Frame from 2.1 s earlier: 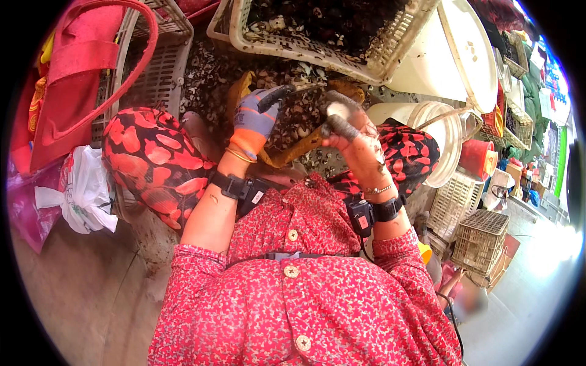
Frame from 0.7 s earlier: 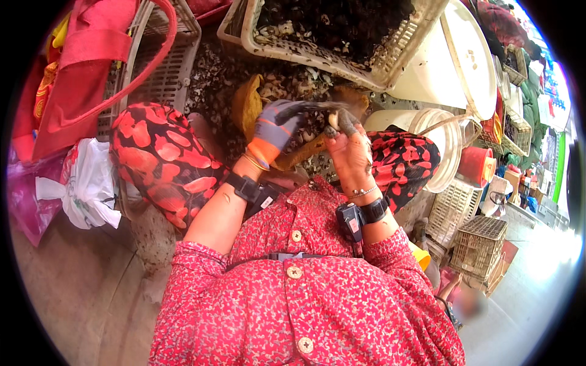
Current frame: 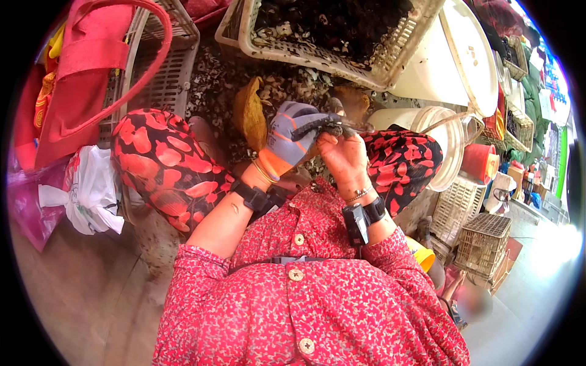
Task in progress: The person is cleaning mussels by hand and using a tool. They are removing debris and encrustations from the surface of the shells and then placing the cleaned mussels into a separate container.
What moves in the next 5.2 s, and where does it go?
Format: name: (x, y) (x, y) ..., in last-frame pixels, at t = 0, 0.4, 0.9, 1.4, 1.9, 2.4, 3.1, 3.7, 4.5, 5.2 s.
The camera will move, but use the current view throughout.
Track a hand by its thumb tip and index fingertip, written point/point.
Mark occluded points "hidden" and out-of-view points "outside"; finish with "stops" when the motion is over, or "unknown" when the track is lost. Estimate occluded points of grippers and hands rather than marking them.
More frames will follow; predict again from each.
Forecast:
small peeling knife: (333, 122) (316, 104) (312, 105) (313, 106) (315, 104) (323, 106) (331, 119) (321, 107) (324, 102) (320, 108)
small round mussel or water chestnut: (335, 129) (334, 119) (329, 119) (328, 121) (331, 119) (329, 117) (331, 127) (330, 119) (320, 124) (330, 118)
left hand: (306, 122)/(319, 110) (300, 119)/(308, 108) (301, 119)/(309, 107) (303, 119)/(311, 109) (300, 117)/(307, 107) (301, 119)/(309, 108) (302, 121)/(312, 109) (304, 124)/(312, 112) (305, 120)/(310, 104) (300, 118)/(308, 105)
right hand: (347, 118)/(342, 111) (342, 118)/(336, 113) (339, 118)/(334, 112) (339, 121)/(336, 112) (341, 118)/(336, 112) (340, 118)/(334, 110) (337, 125)/(334, 115) (342, 129)/(338, 116) (332, 126)/(328, 115) (327, 126)/(333, 111)

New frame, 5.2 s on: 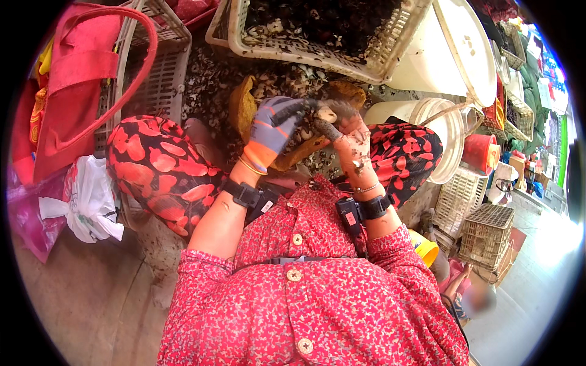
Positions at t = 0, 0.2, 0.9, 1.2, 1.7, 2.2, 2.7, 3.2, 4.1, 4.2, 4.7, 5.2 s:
small peeling knife: (316, 104) (320, 107) (289, 88) (292, 90) (280, 73) (309, 101) (326, 115) (322, 101) (325, 104) (292, 87) (312, 97) (321, 109)
small round mussel or water chestnut: hidden hidden hidden hidden (309, 31) (306, 121) (329, 119) (344, 119) (334, 119) (333, 122) (309, 124) (335, 119)
left hand: (296, 116)/(303, 102) (294, 116)/(304, 104) (273, 105)/(278, 95) (276, 104)/(279, 94) (272, 93)/(273, 85) (296, 121)/(299, 114) (295, 119)/(303, 110) (294, 113)/(301, 102) (292, 113)/(301, 104) (279, 107)/(284, 94) (305, 117)/(313, 112) (296, 117)/(303, 111)
right hand: (324, 123)/(329, 107) (321, 124)/(328, 107) (346, 98)/(328, 86) (324, 48)/(322, 37) (308, 43)/(313, 32) (298, 130)/(308, 120) (337, 114)/(323, 110) (336, 131)/(337, 116) (328, 135)/(332, 116) (321, 136)/(327, 117) (310, 136)/(312, 120) (327, 129)/(327, 113)

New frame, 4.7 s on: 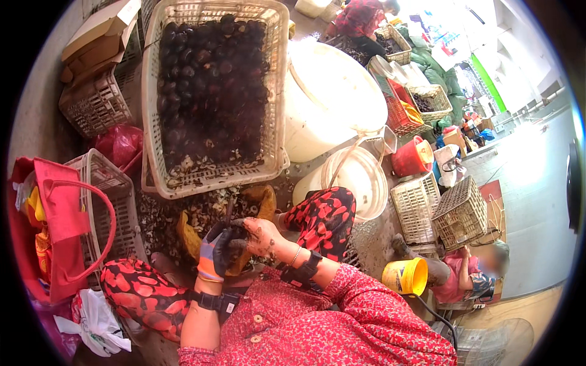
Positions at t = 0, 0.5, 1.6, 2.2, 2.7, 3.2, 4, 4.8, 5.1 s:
small peeling knife: (228, 214) (239, 219) (235, 221) (230, 217) (226, 213) (255, 222) (246, 222) (240, 216) (233, 216)
small round mussel or water chestnut: (237, 233) (249, 224) (250, 218) (246, 227) (246, 224) (256, 225) (248, 226) (247, 223) (248, 221)
left hand: (229, 231)/(234, 224) (225, 232)/(228, 225) (217, 236)/(221, 225) (224, 235)/(227, 223) (215, 231)/(219, 221) (229, 232)/(231, 222) stops
right hand: (244, 241)/(240, 228) (246, 234)/(241, 222) (250, 225)/(248, 212) (246, 236)/(242, 229) (244, 232)/(242, 221) (258, 218)/(253, 214) (253, 216)/(248, 212) (259, 224)/(256, 216) (257, 222)/(253, 218)

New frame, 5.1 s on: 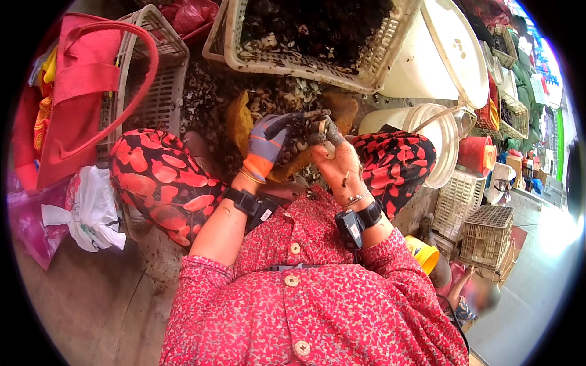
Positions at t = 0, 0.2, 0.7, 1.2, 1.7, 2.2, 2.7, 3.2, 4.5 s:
small peeling knife: (310, 114) (318, 117) (322, 121) (326, 128) (331, 130) (304, 115) (305, 114) (308, 113) (315, 111)
left hand: (293, 130)/(300, 119) (297, 131)/(304, 118) (295, 131)/(307, 120) (297, 132)/(305, 121) (297, 132)/(307, 121) (286, 127)/(290, 119) (285, 127)/(289, 119) (288, 125)/(290, 117) (303, 136)/(309, 128)
right hand: (332, 132)/(329, 125) (334, 130)/(332, 124) (331, 131)/(327, 125) (330, 134)/(327, 126) (330, 131)/(328, 123) (341, 128)/(329, 118) (352, 62)/(349, 58) (360, 70)/(353, 65) (310, 145)/(309, 128)

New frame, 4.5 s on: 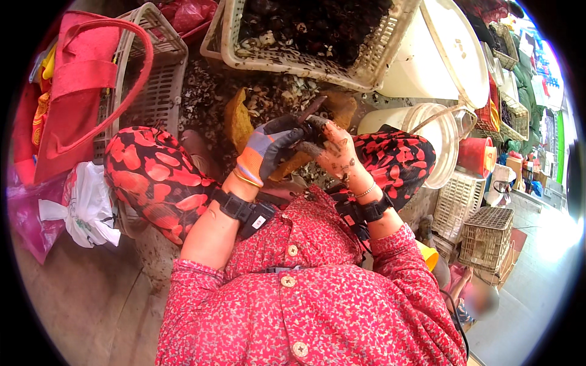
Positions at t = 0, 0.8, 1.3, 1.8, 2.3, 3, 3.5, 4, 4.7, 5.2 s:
small peeling knife: (309, 109) (315, 116) (311, 116) (330, 134) (292, 110) (303, 108) (293, 100) (298, 105) (328, 130) (332, 137)
small round mussel or water chestnut: (309, 135) (323, 128) (320, 130) (330, 136) hidden hidden hidden hidden hidden hidden
small round mussel or water chestnut: hidden hidden hidden hidden hidden hidden hidden (302, 131) (333, 132) (329, 128)
left hand: (298, 135)/(303, 126) (288, 126)/(296, 114) (287, 126)/(297, 114) (293, 135)/(305, 124) (272, 123)/(276, 110) (280, 124)/(284, 114) (279, 115)/(280, 108) (289, 125)/(296, 119) (293, 134)/(305, 122) (299, 134)/(313, 125)
right hand: (305, 144)/(304, 127) (321, 140)/(320, 126) (316, 142)/(316, 128) (320, 142)/(322, 127) (343, 127)/(350, 118) (348, 65)/(345, 63) (341, 66)/(342, 58) (298, 144)/(296, 120) (324, 139)/(324, 125) (329, 139)/(323, 125)

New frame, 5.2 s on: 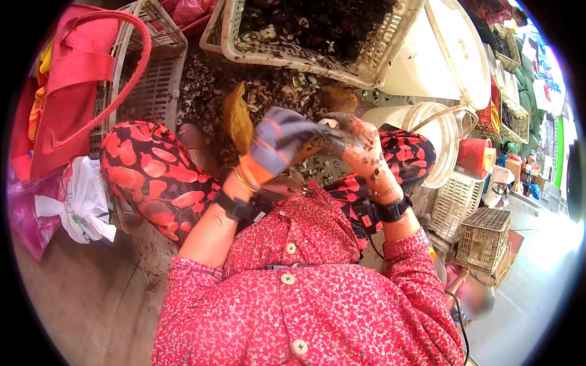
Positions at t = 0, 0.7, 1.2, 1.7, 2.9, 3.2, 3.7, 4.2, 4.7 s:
small peeling knife: (331, 133) (333, 129) (327, 108) (328, 124) (311, 120) (319, 117) (309, 107) (309, 104) (298, 98)
small round mussel or water chestnut: (329, 124) (328, 119) (314, 130) (328, 128) (325, 132) (324, 124) (321, 126) (324, 128) (329, 123)
left hand: (297, 130)/(312, 120) (292, 125)/(307, 114) (309, 131)/(311, 112) (293, 125)/(302, 114) (293, 131)/(297, 119) (287, 126)/(301, 115) (285, 123)/(299, 111) (281, 122)/(292, 109) (282, 121)/(290, 106)
right hand: (329, 135)/(323, 121) (319, 138)/(322, 120) (307, 143)/(315, 124) (320, 135)/(320, 120) (316, 142)/(315, 130) (317, 142)/(311, 127) (315, 140)/(321, 119) (316, 142)/(325, 117) (338, 121)/(330, 107)

